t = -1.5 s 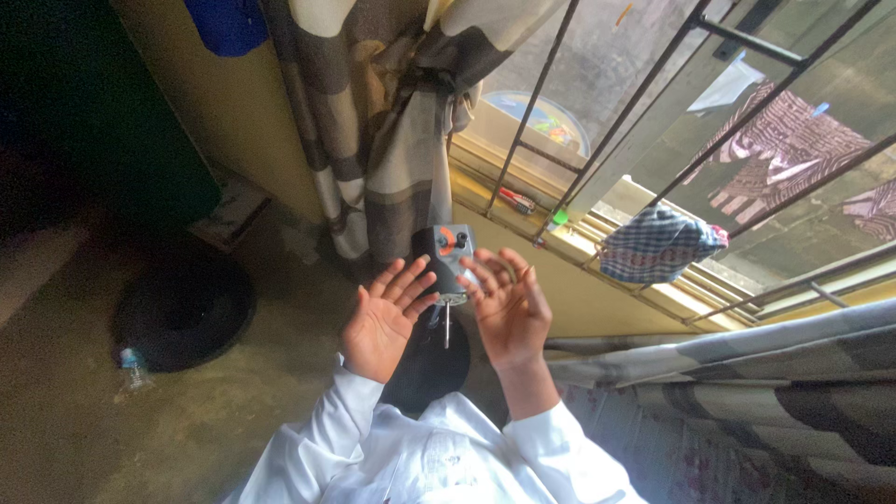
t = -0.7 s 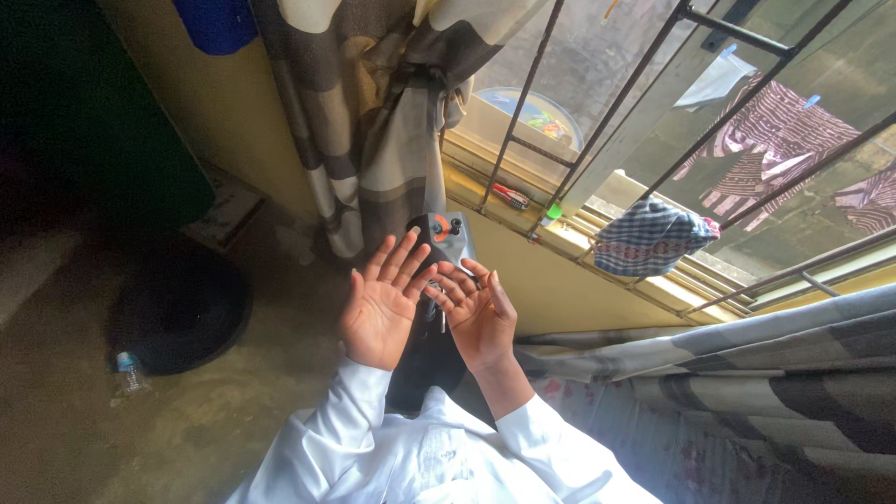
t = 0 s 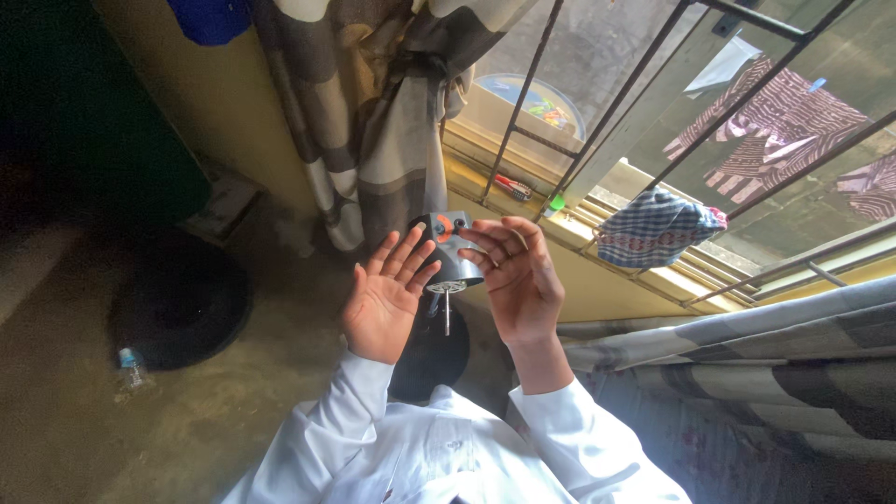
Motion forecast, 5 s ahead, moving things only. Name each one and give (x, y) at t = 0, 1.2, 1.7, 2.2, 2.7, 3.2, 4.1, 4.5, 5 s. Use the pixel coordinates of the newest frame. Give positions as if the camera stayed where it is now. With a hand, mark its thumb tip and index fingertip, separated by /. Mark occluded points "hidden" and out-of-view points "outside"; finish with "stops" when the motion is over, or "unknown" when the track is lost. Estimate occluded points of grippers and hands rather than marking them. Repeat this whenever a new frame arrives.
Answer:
left hand: (354, 267)/(396, 233) (354, 273)/(393, 241) (338, 283)/(374, 250) (338, 290)/(372, 259) (330, 300)/(358, 268) (366, 290)/(387, 265) (335, 298)/(362, 264) (315, 313)/(340, 282) (257, 382)/(277, 350)
right hand: (541, 249)/(508, 225) (506, 277)/(480, 258) (491, 281)/(462, 252) (502, 285)/(472, 264) (531, 277)/(509, 266) (512, 283)/(500, 283) (461, 277)/(447, 276) (405, 287)/(389, 288) (332, 342)/(319, 346)

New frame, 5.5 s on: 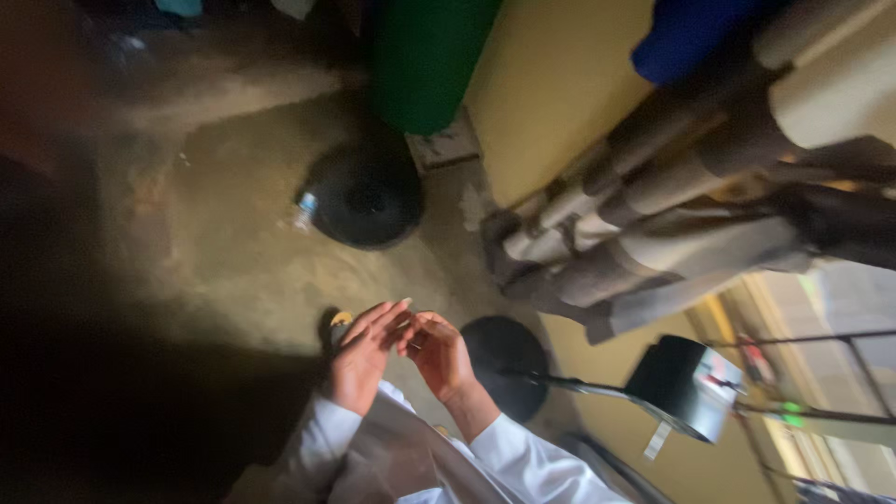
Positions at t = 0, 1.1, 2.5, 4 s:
round black plastic motor cover: hidden (380, 230) (341, 226) (568, 480)
left hand: (363, 329)/(387, 304) (321, 218)/(334, 208) (299, 212)/(307, 216) (555, 435)/(559, 447)
right hand: (427, 321)/(416, 323) (369, 217)/(380, 214) (358, 247)/(344, 236) outside/(593, 492)

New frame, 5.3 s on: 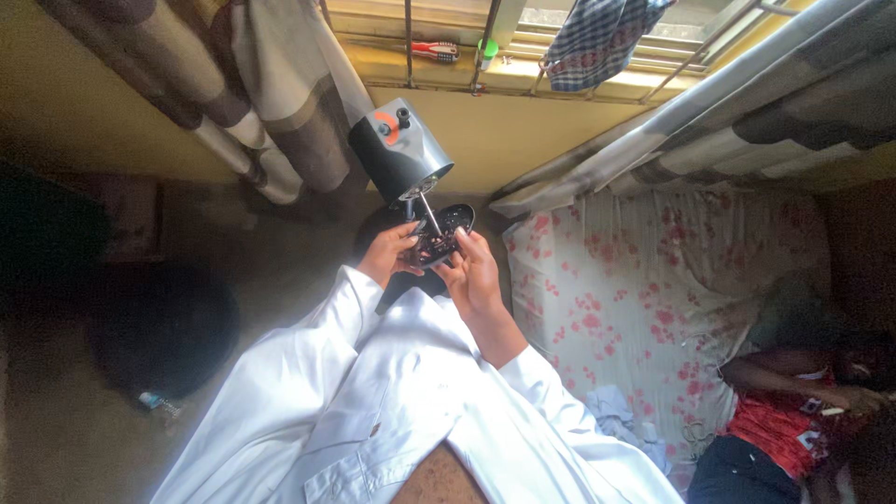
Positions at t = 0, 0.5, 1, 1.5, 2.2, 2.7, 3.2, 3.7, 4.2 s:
round black plastic motor cover: (438, 237) (431, 213) (431, 199) (439, 192) (429, 183) stops
left hand: (419, 234)/(433, 220) (394, 215)/(399, 201) (409, 207)/(408, 198) (411, 191)/(410, 183) (407, 192)/(401, 183) (392, 211)/(372, 202) (409, 278)/(404, 272) (437, 286)/(440, 283) (454, 226)/(462, 236)
right hand: (463, 231)/(456, 227) (444, 202)/(453, 201) (458, 203)/(454, 210) (438, 215)/(434, 227) (435, 226)/(438, 234) (492, 102)/(490, 116) (495, 55)/(499, 51) (498, 56)/(504, 61) (459, 232)/(458, 235)

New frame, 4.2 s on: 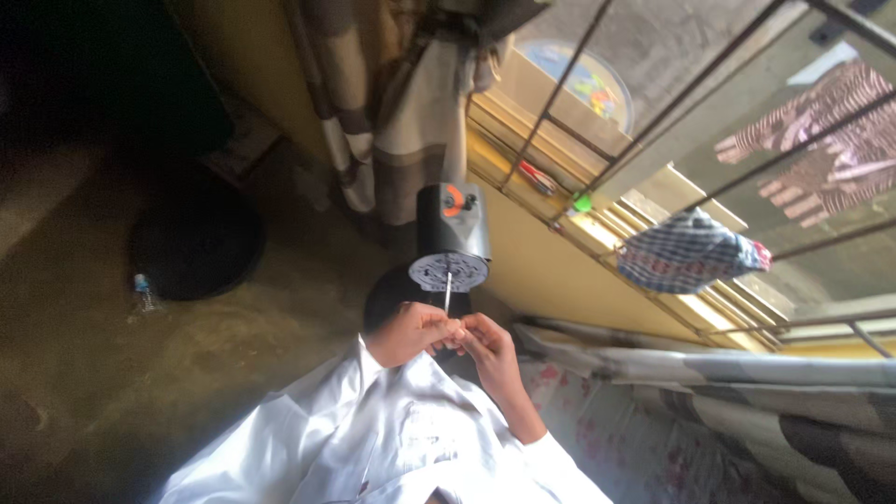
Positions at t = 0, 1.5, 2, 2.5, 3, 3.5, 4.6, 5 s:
red-handled screwdriver: hidden (531, 175) (534, 244) (472, 343) (468, 354) (462, 359) (450, 355) (460, 354)
left hand: (456, 323)/(458, 336) (361, 334)/(365, 347) (374, 296)/(374, 312) (439, 233)/(449, 242) (459, 258)/(469, 266) (458, 263)/(469, 273) (453, 267)/(470, 271) (435, 254)/(443, 233)
right hand: (458, 330)/(456, 333) (516, 165)/(533, 161) (522, 241)/(522, 242) (466, 364)/(462, 362) (460, 369)/(457, 369) (457, 371)/(447, 373) (448, 367)/(436, 372) (455, 368)/(445, 370)

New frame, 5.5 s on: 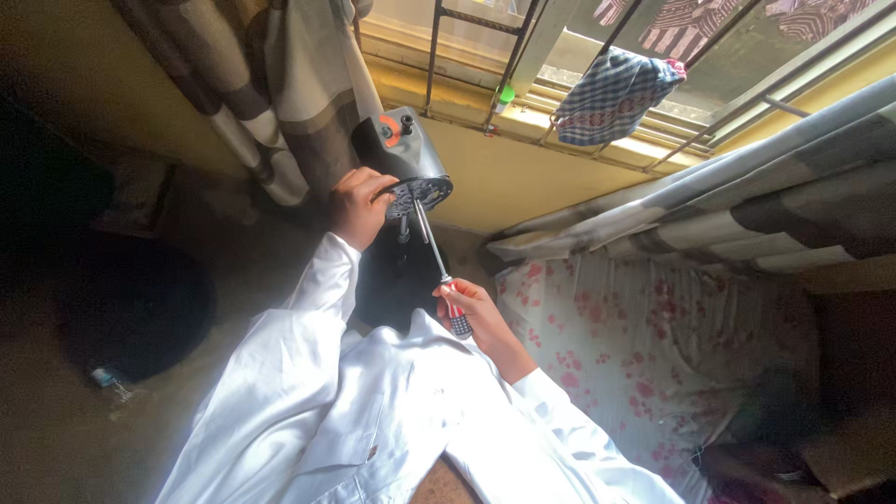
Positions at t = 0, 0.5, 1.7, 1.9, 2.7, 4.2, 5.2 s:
left hand: (391, 197)/(395, 184) (386, 197)/(390, 183) (387, 198)/(390, 182) (388, 197)/(389, 182) (387, 196)/(388, 181) (419, 245)/(437, 251) (426, 239)/(435, 253)
right hand: (444, 288)/(438, 296) (439, 281)/(433, 291) (438, 279)/(432, 288) (438, 278)/(432, 288) (442, 275)/(432, 283) (446, 273)/(431, 279) (449, 265)/(427, 282)

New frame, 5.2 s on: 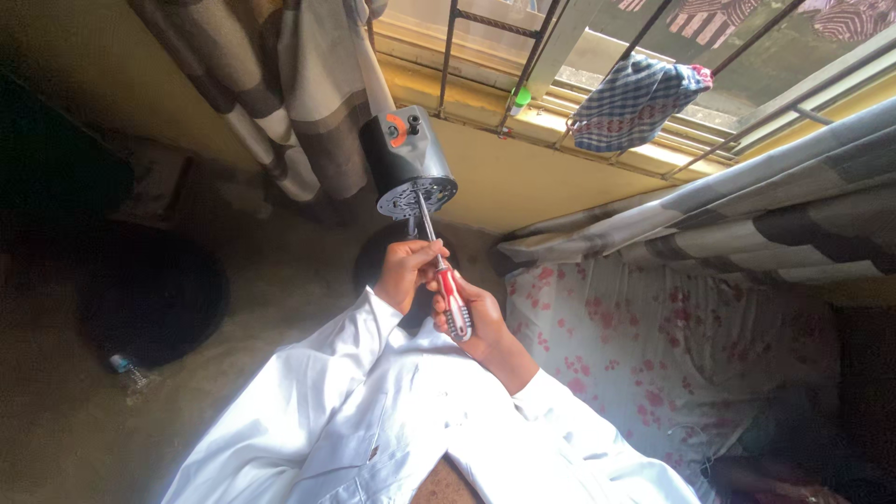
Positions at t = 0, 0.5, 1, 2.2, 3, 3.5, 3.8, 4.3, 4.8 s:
red-handled screwdriver: (442, 269) (439, 270) (439, 272) (439, 269) (438, 274) (447, 279) (455, 282) (415, 270) (383, 296)
left hand: (435, 244)/(444, 258) (429, 245)/(440, 252) (430, 246)/(440, 256) (436, 243)/(437, 251) (422, 231)/(437, 234) (419, 215)/(430, 207) (419, 215)/(430, 204) (408, 260)/(431, 262) (381, 290)/(392, 291)
right hand: (458, 271)/(435, 287) (454, 273)/(430, 287) (452, 275)/(431, 283) (451, 270)/(437, 283) (450, 270)/(427, 291) (452, 289)/(436, 296) (456, 294)/(444, 299) (451, 261)/(436, 272) (524, 104)/(530, 102)

